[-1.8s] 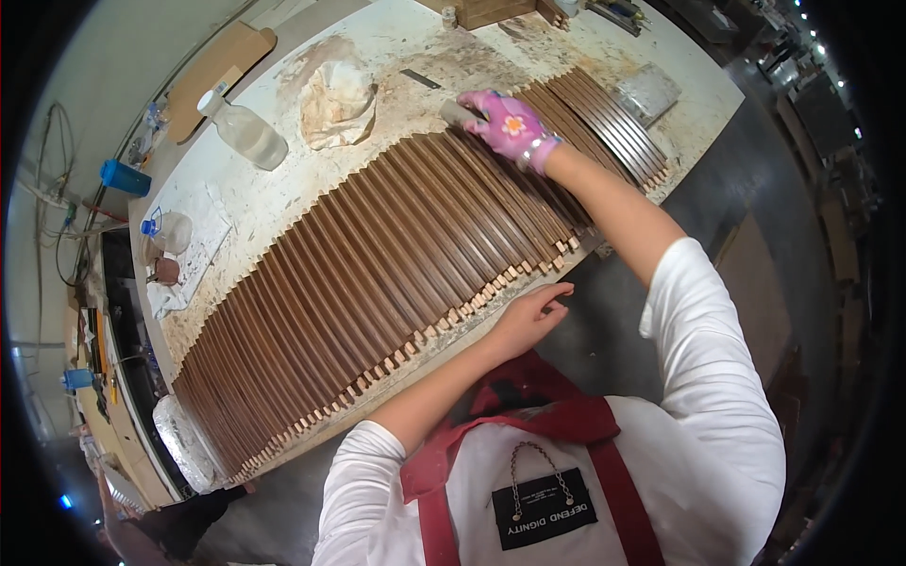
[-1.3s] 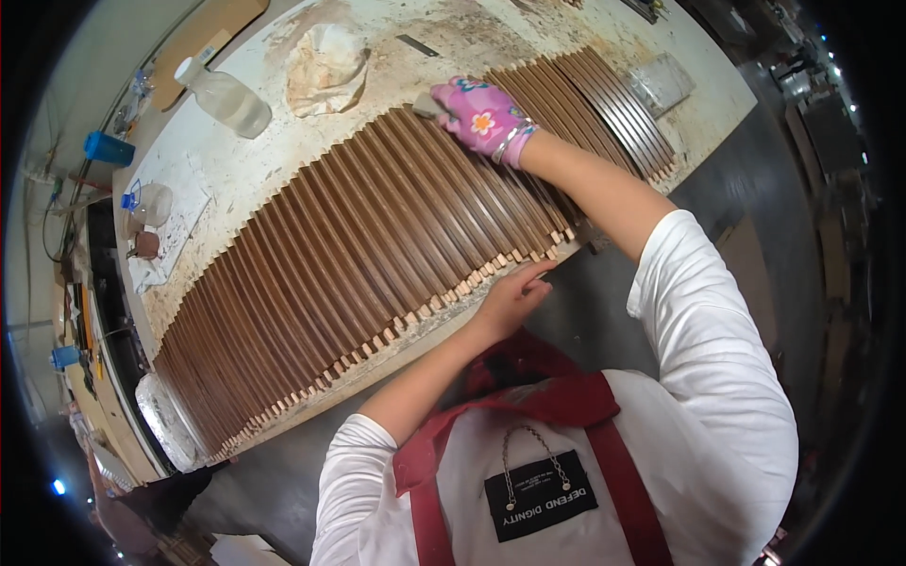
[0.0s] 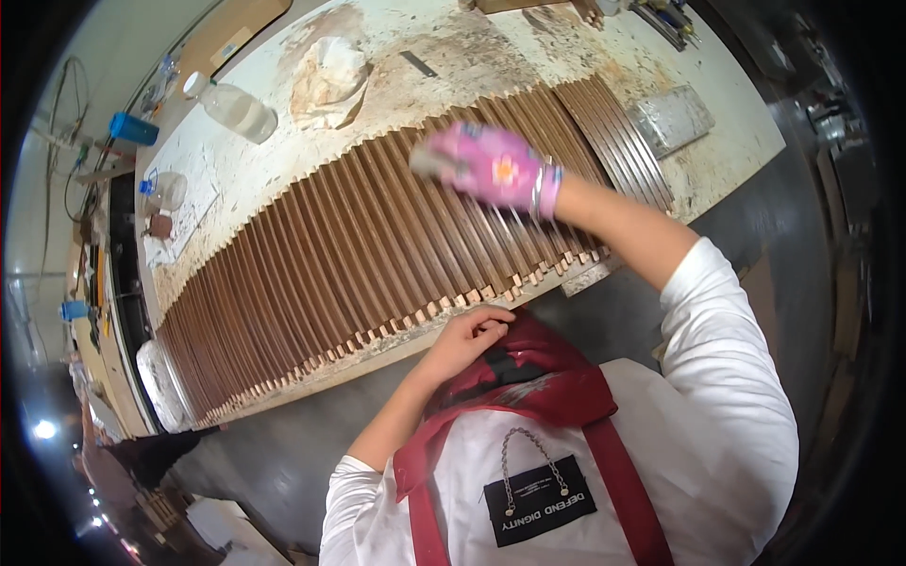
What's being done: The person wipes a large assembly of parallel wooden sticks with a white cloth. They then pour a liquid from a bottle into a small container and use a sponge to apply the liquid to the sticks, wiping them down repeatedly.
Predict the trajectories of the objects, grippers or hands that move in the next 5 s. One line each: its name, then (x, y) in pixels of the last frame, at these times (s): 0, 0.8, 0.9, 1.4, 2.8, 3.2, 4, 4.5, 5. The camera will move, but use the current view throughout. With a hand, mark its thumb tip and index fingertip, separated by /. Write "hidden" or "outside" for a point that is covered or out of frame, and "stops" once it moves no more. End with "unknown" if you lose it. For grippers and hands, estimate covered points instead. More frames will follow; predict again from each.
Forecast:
small grey-beige sponge pad: (425, 161) (447, 238) (468, 259) (487, 159) (542, 106) (488, 130) (528, 266) (565, 108) (554, 78)
left hand: (503, 333)/(513, 316) (521, 314)/(528, 288) (522, 313)/(530, 286) (517, 324)/(530, 291) (568, 325)/(584, 296) (579, 304)/(594, 273) (574, 306)/(584, 276) (588, 322)/(602, 289) (619, 306)/(634, 266)
right hand: (434, 164)/(433, 144) (471, 229)/(451, 204) (487, 254)/(470, 228) (502, 174)/(492, 145) (547, 121)/(549, 97) (505, 133)/(496, 111) (546, 263)/(531, 235) (578, 125)/(566, 105) (560, 87)/(560, 73)

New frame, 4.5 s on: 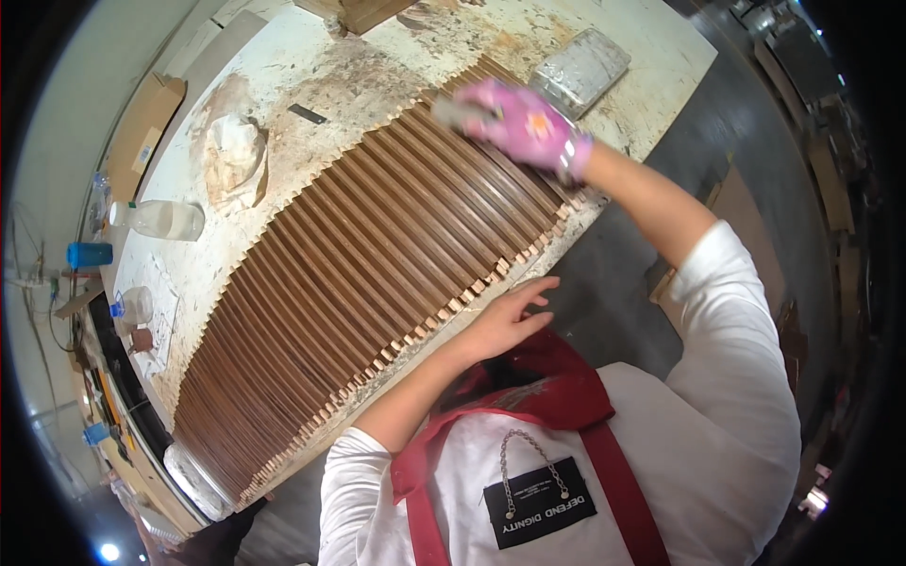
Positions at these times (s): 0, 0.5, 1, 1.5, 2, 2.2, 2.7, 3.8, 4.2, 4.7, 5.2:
small grey-beige sponge pad: (449, 112) (432, 82) (423, 86) (400, 105) (413, 200) (475, 105) (448, 120) (486, 246) (511, 75) (501, 53) (499, 105)
left hand: (547, 316)/(553, 277) (575, 290)/(580, 243) (587, 267)/(576, 216) (584, 264)/(573, 213) (583, 263)/(571, 214) (575, 280)/(584, 256) (424, 116)/(433, 99) (431, 116)/(436, 101) (418, 84)/(428, 58) (469, 70)/(477, 58) (472, 69)/(478, 64)
right hand: (466, 125)/(450, 107) (440, 90)/(438, 73) (433, 97)/(430, 79) (421, 119)/(409, 103) (423, 195)/(424, 180) (504, 113)/(484, 102) (465, 136)/(461, 118) (509, 245)/(488, 229) (522, 85)/(516, 63) (517, 62)/(510, 44) (514, 106)/(510, 95)

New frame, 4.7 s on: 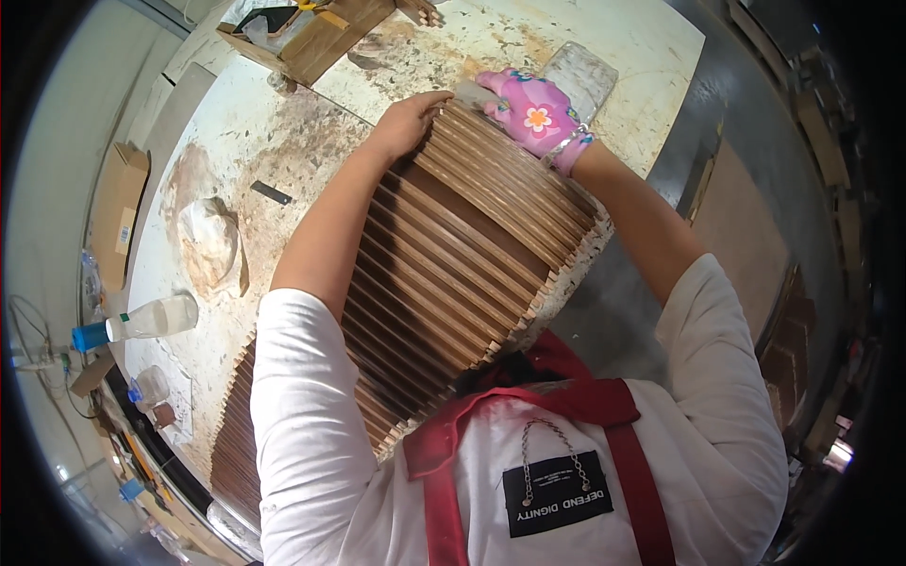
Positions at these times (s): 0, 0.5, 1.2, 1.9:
small grey-beige sponge pad: (470, 93) (475, 157) (582, 223) (446, 116)
left hand: (436, 109)/(444, 92) (440, 108)/(446, 99) (441, 107)/(448, 100) (419, 118)/(425, 114)
right hand: (490, 103)/(479, 80) (492, 157)/(486, 141) (601, 227)/(584, 202) (463, 129)/(451, 104)

